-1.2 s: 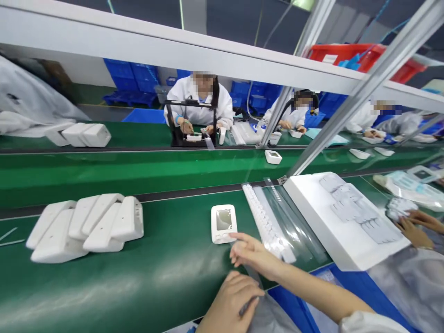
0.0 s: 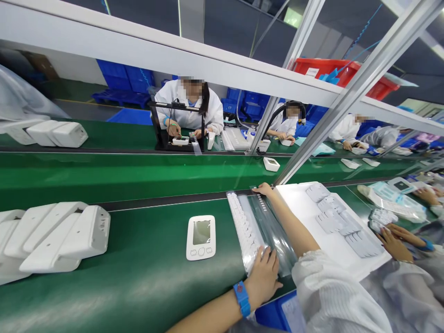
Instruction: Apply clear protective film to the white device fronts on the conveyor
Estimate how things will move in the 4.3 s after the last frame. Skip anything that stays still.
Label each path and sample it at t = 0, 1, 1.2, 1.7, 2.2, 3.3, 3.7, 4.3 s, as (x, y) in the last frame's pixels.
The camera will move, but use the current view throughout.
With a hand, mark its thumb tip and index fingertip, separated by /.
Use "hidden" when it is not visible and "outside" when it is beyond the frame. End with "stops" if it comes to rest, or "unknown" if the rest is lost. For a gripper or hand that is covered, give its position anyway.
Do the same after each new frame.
clear film strip with white stickers: hidden (168, 301) (175, 306) (174, 297) (176, 293) (170, 279) (176, 288) (170, 304)
left hand: (285, 282)/(281, 258) (190, 286)/(199, 276) (194, 304)/(202, 293) (184, 307)/(195, 307) (180, 308)/(188, 318) (179, 286)/(188, 290) (188, 274)/(196, 281) (179, 293)/(191, 295)
right hand: (253, 184)/(256, 182) (218, 301)/(224, 286) (198, 301)/(192, 301) (179, 302)/(174, 307) (180, 301)/(178, 305) (191, 290)/(194, 295) (208, 252)/(213, 252) (197, 256)/(204, 258)

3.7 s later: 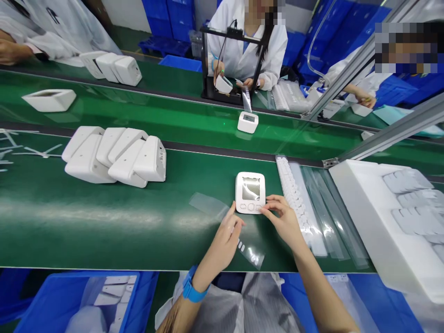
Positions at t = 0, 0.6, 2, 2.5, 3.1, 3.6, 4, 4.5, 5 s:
clear film strip with white stickers: (228, 228) (221, 239) (217, 236) (219, 235) (218, 235) (219, 241) (209, 234) (214, 232) (215, 232)
left hand: (240, 221)/(246, 229) (231, 233)/(240, 238) (229, 233)/(239, 239) (230, 233)/(239, 238) (230, 233)/(239, 238) (226, 228)/(234, 227) stops
right hand: (261, 208)/(262, 209) (246, 208)/(252, 211) (245, 208)/(253, 212) (245, 208)/(253, 212) (245, 208)/(252, 213) (251, 208)/(252, 212) (250, 211)/(246, 213) stops

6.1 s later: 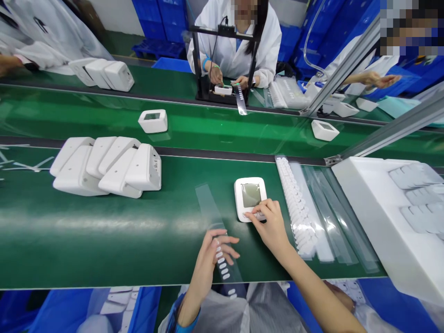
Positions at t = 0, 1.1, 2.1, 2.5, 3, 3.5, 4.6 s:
clear film strip with white stickers: (218, 240) (217, 231) (217, 232) (218, 232) (219, 233) (221, 233) (233, 226)
left hand: (217, 237)/(225, 234) (220, 239)/(227, 231) (222, 240)/(228, 234) (222, 240)/(228, 234) (225, 240)/(230, 234) (225, 240)/(228, 233) (236, 226)/(240, 224)
right hand: (248, 213)/(253, 216) (250, 234)/(249, 237) (262, 211)/(267, 217) (262, 211)/(266, 215) (265, 210)/(270, 210) (265, 207)/(269, 207) (267, 213)/(263, 199)

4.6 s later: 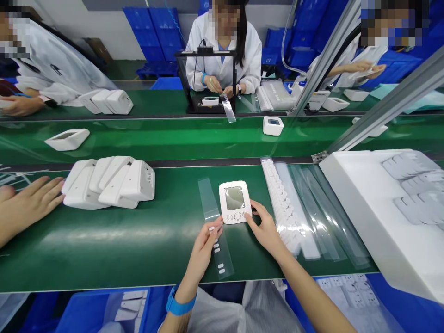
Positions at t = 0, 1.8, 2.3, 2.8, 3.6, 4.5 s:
white device with screen: (235, 202) hidden (245, 98) stops
white device with screen: hidden (96, 134) (96, 134) (144, 154) (245, 198) (238, 202)
clear film strip with white stickers: (215, 228) hidden hidden hidden (193, 217) (213, 229)

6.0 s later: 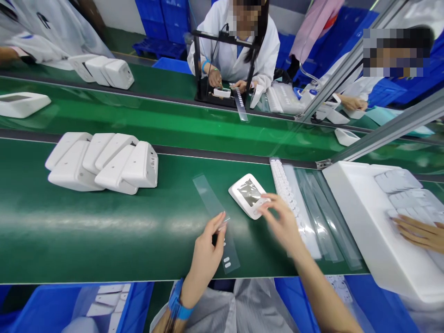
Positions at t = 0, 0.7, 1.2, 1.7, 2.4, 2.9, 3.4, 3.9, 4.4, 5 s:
white device with screen: (249, 196) (249, 196) (249, 196) (249, 196) (249, 196) (249, 196) (249, 196) (249, 196) (243, 202) (241, 204)
left hand: (225, 228)/(226, 215) (225, 230)/(223, 214) (223, 231)/(222, 214) (223, 232)/(222, 214) (223, 231)/(222, 213) (223, 232)/(222, 214) (223, 231)/(223, 214) (223, 231)/(222, 214) (224, 231)/(222, 215) (221, 239)/(217, 218)
right hand: (257, 209)/(257, 213) (251, 214)/(252, 220) (243, 215)/(246, 219) (243, 215)/(245, 220) (243, 215)/(244, 220) (243, 215)/(246, 221) (243, 215)/(246, 222) (246, 212)/(247, 215) (243, 215)/(250, 213) (247, 217)/(251, 204)

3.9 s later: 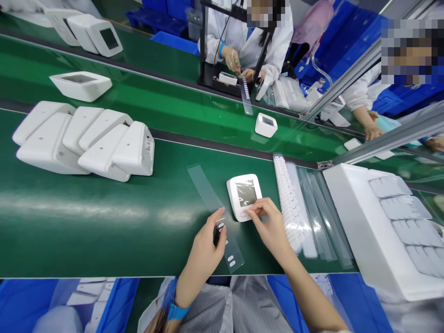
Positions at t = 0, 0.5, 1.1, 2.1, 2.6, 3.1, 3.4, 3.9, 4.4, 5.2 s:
left hand: (224, 227)/(224, 209) (225, 227)/(223, 210) (222, 235)/(218, 214) (217, 234)/(216, 213) stops
right hand: (250, 209)/(251, 213) (246, 212)/(253, 210) (251, 214)/(255, 200) (224, 231)/(218, 234) (253, 217)/(254, 221) (255, 212)/(256, 216) (254, 212)/(256, 216) (254, 212)/(256, 217) (253, 213)/(255, 218) (256, 211)/(258, 212)

